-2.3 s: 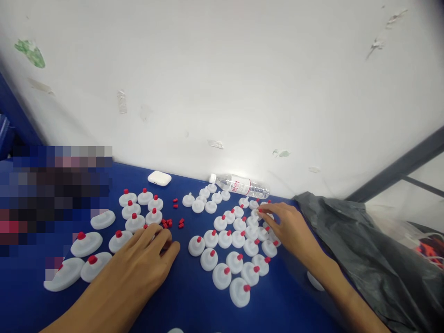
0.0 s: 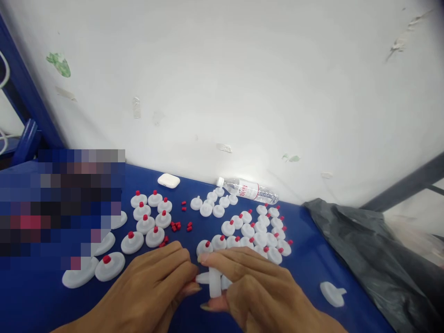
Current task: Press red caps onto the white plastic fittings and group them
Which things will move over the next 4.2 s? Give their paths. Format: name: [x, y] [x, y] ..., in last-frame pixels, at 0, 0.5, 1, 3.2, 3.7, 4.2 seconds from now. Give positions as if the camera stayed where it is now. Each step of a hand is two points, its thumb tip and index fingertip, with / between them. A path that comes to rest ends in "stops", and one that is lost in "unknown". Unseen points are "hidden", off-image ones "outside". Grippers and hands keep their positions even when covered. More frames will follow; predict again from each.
white plastic fitting: [214, 281] [252, 228] [256, 205] [255, 210] stops
white plastic fitting: [332, 294] [332, 294] [332, 294] [224, 280] [225, 279] [208, 269]
small red cap: [195, 278] [232, 219] hidden [260, 203] stops
left hand: [184, 273]/[194, 292] [189, 258]/[196, 267] [174, 246]/[185, 253] unknown
right hand: [214, 308]/[207, 307] [250, 237]/[229, 234] [259, 204]/[250, 207] [217, 290]/[206, 256] [216, 287]/[197, 273] [205, 271]/[178, 273]

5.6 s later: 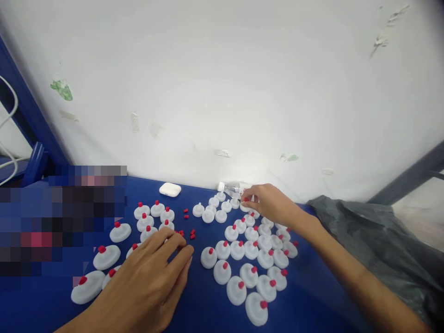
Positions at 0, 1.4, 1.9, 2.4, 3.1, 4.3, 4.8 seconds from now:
white plastic fitting: [234, 203] [238, 197] [214, 252] [209, 248] hidden [239, 205] hidden
small red cap: hidden hidden hidden [191, 245] hidden [237, 199] hidden
left hand: [184, 257]/[191, 265] [177, 255]/[196, 256] [185, 254]/[200, 248] [185, 249]/[194, 244] [169, 250]/[182, 270] [166, 246]/[177, 246] unknown
right hand: [241, 204]/[243, 201] [239, 195]/[239, 196] [205, 274]/[196, 231] [192, 270]/[184, 237] [197, 254]/[176, 249] [236, 203]/[238, 202] [227, 210]/[222, 208]

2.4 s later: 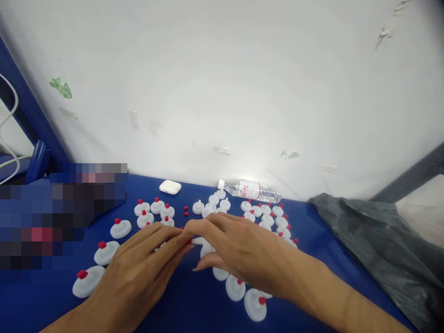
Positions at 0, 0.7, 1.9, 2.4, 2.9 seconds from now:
white plastic fitting: [205, 245] hidden [237, 203] hidden hidden
small red cap: [189, 241] hidden [237, 197] hidden hidden
left hand: [183, 246]/[193, 241] [167, 246]/[180, 266] [165, 243]/[176, 243] unknown
right hand: [190, 267]/[183, 234] [194, 251]/[174, 246] [235, 201]/[237, 199] [226, 208]/[221, 206] [223, 206]/[219, 200]

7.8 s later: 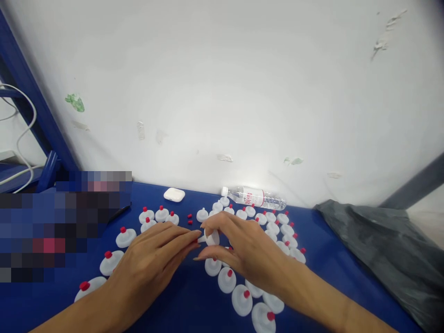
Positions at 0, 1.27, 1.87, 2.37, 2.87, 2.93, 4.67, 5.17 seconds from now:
white plastic fitting: [212, 221] [212, 221] [212, 221] [212, 227] [216, 233] [216, 234] [210, 233] [196, 256]
small red cap: [208, 251] [208, 251] [208, 251] [203, 256] [198, 260] [198, 259] hidden [190, 267]
left hand: [191, 242]/[199, 237] [181, 260]/[207, 249] [187, 266]/[206, 264] [183, 262]/[205, 263] [193, 259]/[200, 266] [193, 257]/[201, 264] unknown

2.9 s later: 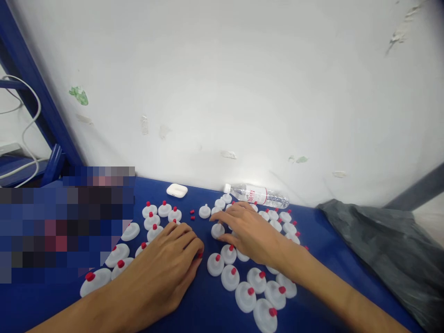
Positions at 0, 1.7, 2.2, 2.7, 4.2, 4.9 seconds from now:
white plastic fitting: [218, 230] [214, 228] [201, 250] [207, 228] [216, 235] [216, 235]
small red cap: [201, 254] hidden [195, 262] [209, 229] [219, 228] [219, 228]
right hand: [219, 236]/[212, 222] [211, 240]/[203, 222] [202, 257]/[199, 256] [207, 231]/[205, 231] [216, 220]/[210, 220] [211, 232]/[208, 221]

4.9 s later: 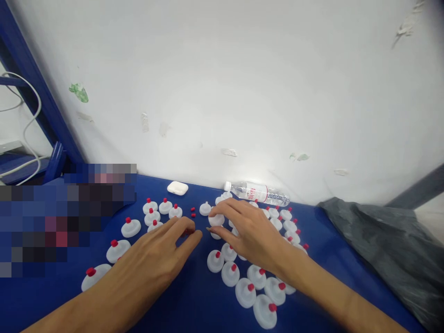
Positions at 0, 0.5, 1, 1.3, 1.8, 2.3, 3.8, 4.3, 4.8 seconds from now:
white plastic fitting: [216, 218] [212, 227] [208, 229] [200, 240] [196, 246] [229, 203] [218, 216] stops
white plastic fitting: [220, 201] [220, 201] [220, 201] [220, 201] [220, 201] [220, 201] [219, 193] [199, 215] [196, 210]
small red cap: hidden [199, 223] [203, 233] [201, 246] [217, 214] [226, 196] [220, 211] stops
small red cap: hidden hidden hidden hidden hidden hidden [192, 216] [193, 216] [188, 207]
left hand: [170, 242]/[200, 238] [197, 224]/[203, 226] [205, 234]/[200, 228] [211, 253]/[214, 224] [209, 255]/[210, 248] [179, 224]/[190, 233] [187, 217]/[191, 222] [186, 217]/[195, 219] [192, 213]/[191, 190]
right hand: [212, 229]/[208, 218] [209, 235]/[206, 232] [209, 234]/[206, 241] [205, 244]/[207, 255] [195, 250]/[198, 254] [228, 200]/[228, 201] [218, 195]/[218, 193] [191, 226]/[195, 214] [190, 218]/[189, 214]

